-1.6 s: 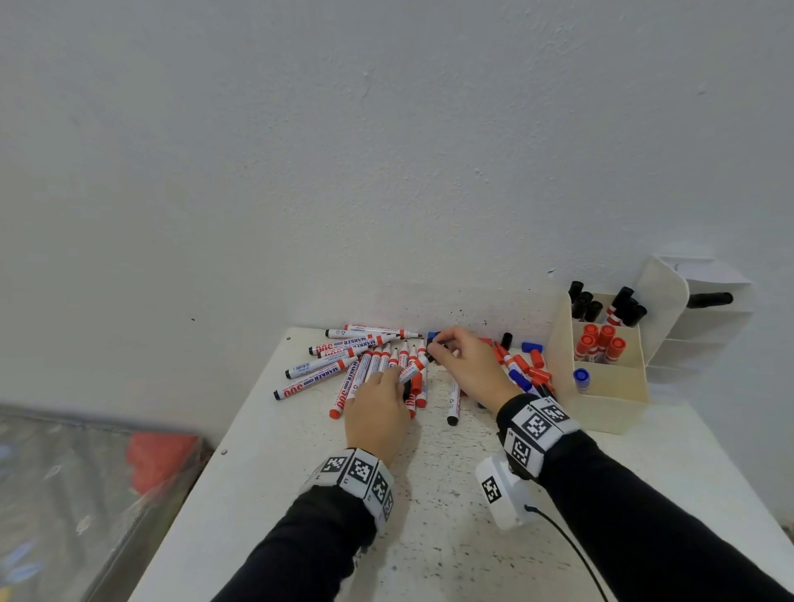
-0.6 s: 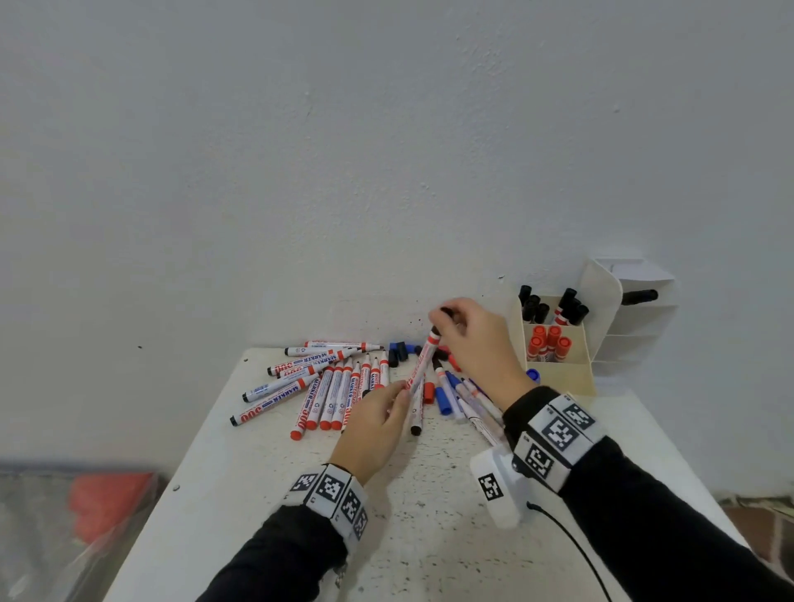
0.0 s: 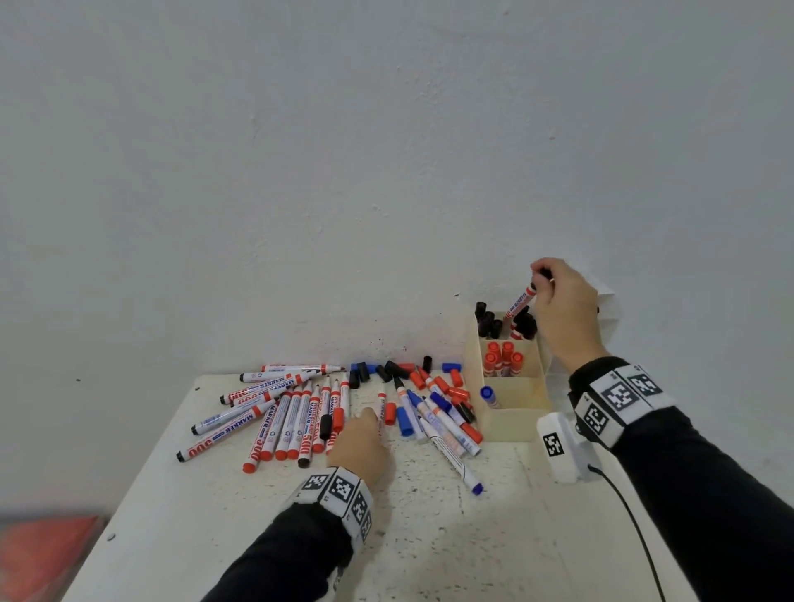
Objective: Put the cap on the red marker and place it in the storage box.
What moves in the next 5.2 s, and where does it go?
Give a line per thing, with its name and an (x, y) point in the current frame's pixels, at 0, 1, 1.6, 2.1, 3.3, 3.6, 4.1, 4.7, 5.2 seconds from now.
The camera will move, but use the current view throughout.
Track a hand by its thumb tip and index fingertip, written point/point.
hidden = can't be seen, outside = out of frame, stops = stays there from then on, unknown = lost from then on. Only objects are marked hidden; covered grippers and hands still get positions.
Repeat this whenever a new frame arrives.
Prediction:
white marker with black tip: (380, 408) (345, 381) (318, 409) (323, 404) (352, 407) (364, 414) (359, 419) (462, 299) (516, 312)
black marker cap: hidden hidden hidden (327, 422) (372, 387) (381, 399) (432, 344) (507, 263) (524, 291)
left hand: (386, 440)/(379, 418) (343, 401)/(339, 400) (328, 414)/(314, 410) (318, 419)/(318, 403) (341, 412)/(344, 407) (352, 414)/(353, 426) (362, 418)/(359, 452) (354, 434)/(348, 418) (371, 440)/(371, 424)
right hand: (541, 273)/(533, 263) (448, 301)/(437, 302) (387, 415)/(379, 419) (322, 435)/(325, 399) (376, 379)/(374, 369) (371, 374)/(382, 404) (362, 379)/(371, 407) (498, 259)/(492, 246) (519, 290)/(518, 278)

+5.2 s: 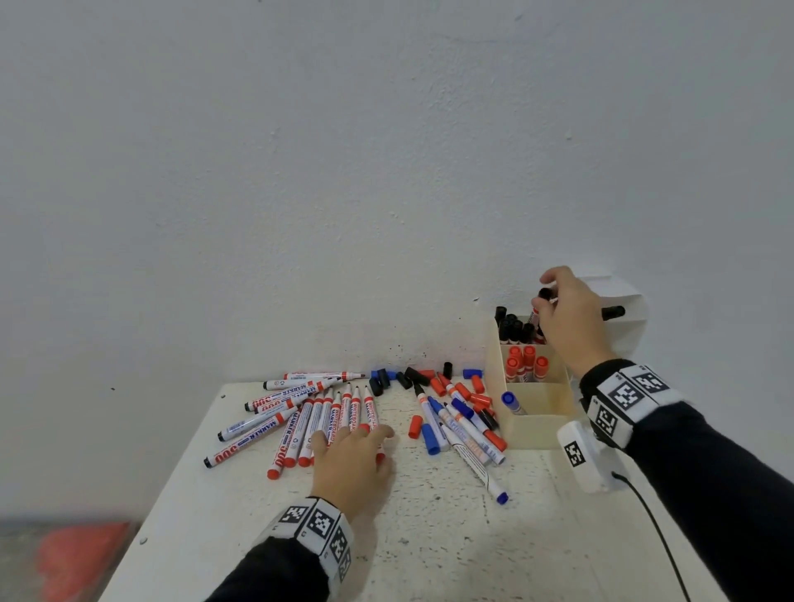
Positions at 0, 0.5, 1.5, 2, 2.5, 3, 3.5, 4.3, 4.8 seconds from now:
white marker with red tip: (371, 411) (383, 432) (361, 401) (380, 407) (398, 421) (406, 424) (451, 326) hidden hidden
red marker cap: (414, 427) (414, 427) (409, 408) (425, 385) (426, 410) (425, 405) (481, 283) hidden hidden
white marker with red tip: hidden hidden hidden (351, 405) (351, 405) (351, 405) (351, 405) (362, 410) (376, 421)
left hand: (393, 446)/(393, 430) (386, 443)/(377, 432) (339, 417)/(339, 409) (357, 411)/(357, 422) (385, 418)/(377, 428) (400, 420)/(381, 466) (368, 419)/(365, 414) (372, 434)/(357, 413) (371, 431)/(357, 431)
right hand: (540, 293)/(539, 280) (520, 310)/(518, 302) (403, 407)/(400, 392) (425, 381)/(415, 370) (426, 376)/(433, 410) (424, 366)/(428, 400) (462, 283)/(464, 272) (530, 335)/(519, 340) (407, 401)/(395, 399)

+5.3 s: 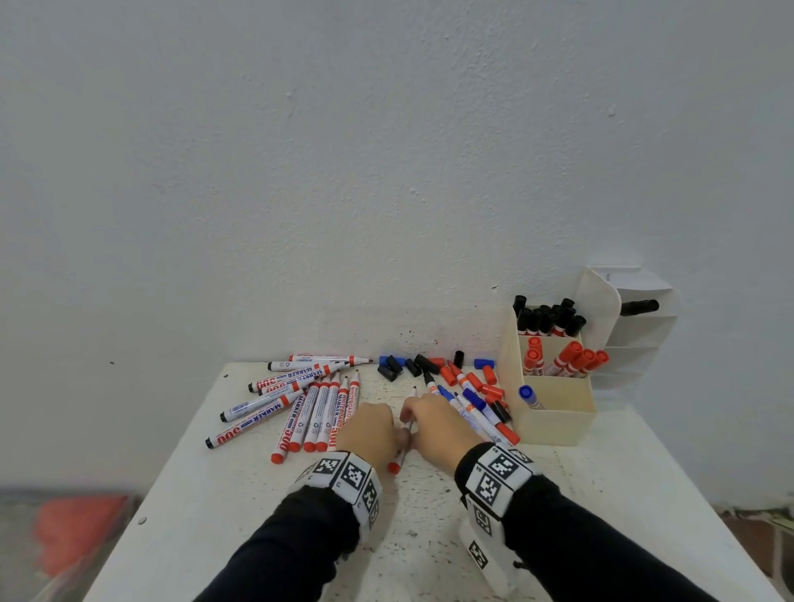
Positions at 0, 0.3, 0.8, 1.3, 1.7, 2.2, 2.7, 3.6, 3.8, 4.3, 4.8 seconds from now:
white marker with red tip: (402, 447) (400, 418) (379, 390) (388, 404) (406, 415) (418, 414) (517, 305) hidden hidden hidden hidden
red marker cap: (398, 426) (409, 427) (426, 429) (433, 383) (431, 401) (432, 399) (542, 265) hidden hidden hidden hidden
white marker with red tip: (352, 397) (352, 397) (352, 397) (352, 397) (352, 397) (352, 397) (352, 397) (388, 414) (389, 417) (391, 408) (391, 408)
left hand: (403, 426)/(387, 426) (405, 434)/(389, 427) (374, 388)/(368, 384) (378, 403)/(374, 404) (404, 412)/(398, 411) (425, 405)/(411, 440) (363, 421)/(351, 394) (382, 434)/(373, 402) (387, 421)/(370, 420) (381, 409)/(375, 409) (385, 406)/(380, 408)
right hand: (410, 425)/(400, 409) (417, 433)/(416, 411) (415, 434)/(415, 418) (430, 379)/(434, 367) (427, 370)/(435, 409) (429, 365)/(437, 401) (522, 266)/(521, 261) (506, 319)/(493, 319) (454, 388)/(452, 388) (483, 425)/(492, 403) (488, 426)/(491, 415)

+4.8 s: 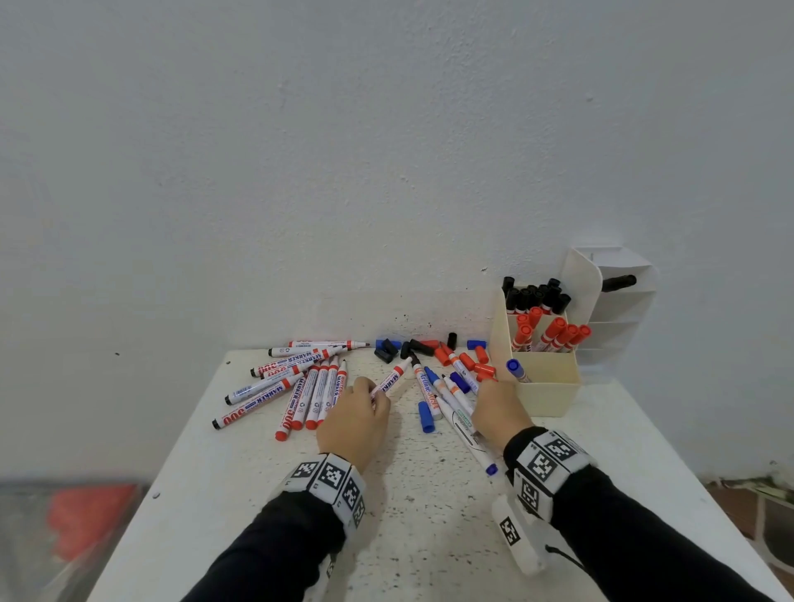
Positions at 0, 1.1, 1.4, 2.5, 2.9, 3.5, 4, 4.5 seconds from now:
white marker with red tip: (387, 382) (402, 383) (406, 382) (412, 387) (405, 369) (544, 288) hidden hidden
red marker cap: hidden (447, 369) (442, 369) (430, 374) (421, 341) (566, 253) (545, 300) hidden
white marker with black tip: (340, 380) (340, 380) (340, 380) (340, 380) (340, 380) (340, 380) (351, 375) (368, 388)
left hand: (382, 384)/(377, 386) (386, 382)/(386, 382) (385, 382)/(386, 382) (415, 388)/(401, 421) (407, 371)/(405, 409) (372, 404)/(364, 385) (364, 412)/(364, 389) (367, 412)/(361, 391)
right hand: (480, 400)/(483, 391) (445, 369)/(434, 359) (445, 361)/(435, 361) (428, 345)/(432, 375) (401, 331)/(413, 358) (568, 251)/(557, 238) (540, 296)/(536, 290) (524, 300)/(509, 303)

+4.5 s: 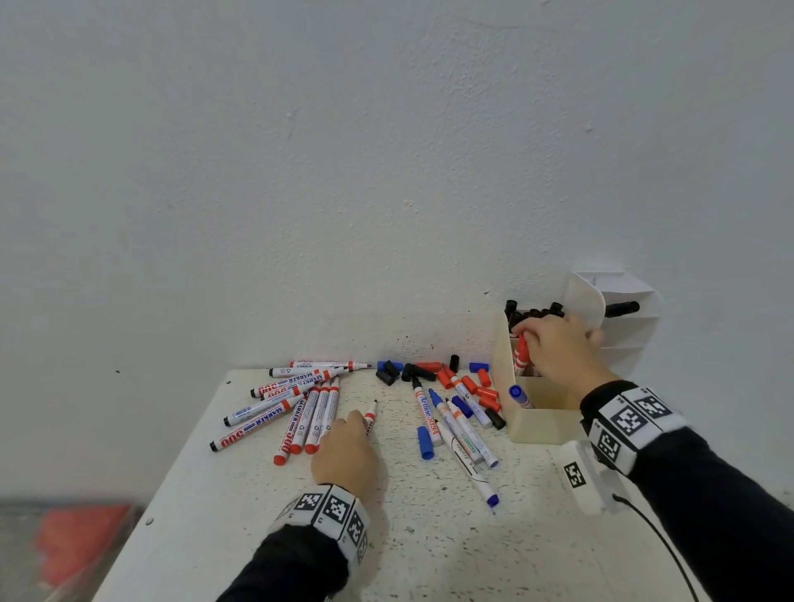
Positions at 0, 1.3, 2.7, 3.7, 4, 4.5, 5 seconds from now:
white marker with black tip: (370, 418) (358, 396) (373, 402) (392, 407) (391, 403) (408, 348) (546, 314)
black marker cap: hidden hidden (412, 375) (410, 383) (419, 360) (447, 316) (567, 285)
left hand: (367, 436)/(362, 414) (363, 412)/(359, 392) (372, 418)/(373, 396) (395, 399)/(405, 421) (379, 393)/(394, 406) (377, 436)/(379, 402) (356, 434)/(343, 405)
right hand: (527, 325)/(512, 327) (412, 393)/(391, 370) (415, 370)/(400, 366) (402, 356)/(411, 385) (400, 345)/(408, 371) (437, 311)/(435, 306) (579, 270)/(562, 261)

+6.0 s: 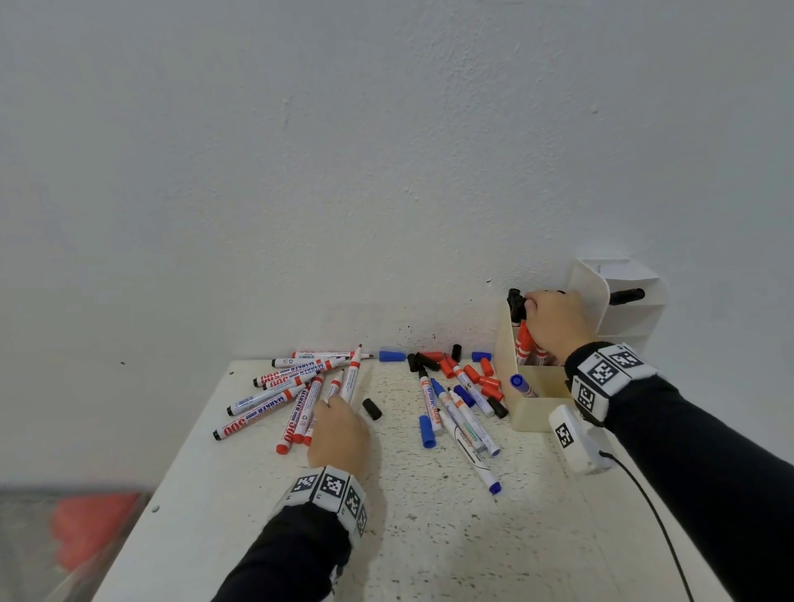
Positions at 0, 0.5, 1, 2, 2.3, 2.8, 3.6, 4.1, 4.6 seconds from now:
white marker with red tip: (351, 376) (364, 377) (359, 382) (370, 396) (369, 394) (378, 397) (413, 407) (525, 308) hidden
red marker cap: hidden hidden hidden (445, 360) (423, 367) (423, 374) (436, 376) (545, 254) (548, 313)
left hand: (354, 409)/(339, 398) (357, 391)/(348, 384) (364, 388)/(359, 376) (373, 399)/(369, 389) (374, 396)/(372, 389) (383, 392)/(385, 388) (425, 392)/(422, 427) (477, 459)/(482, 441) (475, 451)/(483, 438)
right hand: (533, 297)/(526, 304) (454, 301)/(440, 307) (453, 391)/(477, 382) (444, 356)/(442, 347) (428, 359)/(422, 353) (423, 360)/(421, 366) (421, 345)/(434, 368) (535, 252)/(533, 238) (536, 299)/(538, 297)

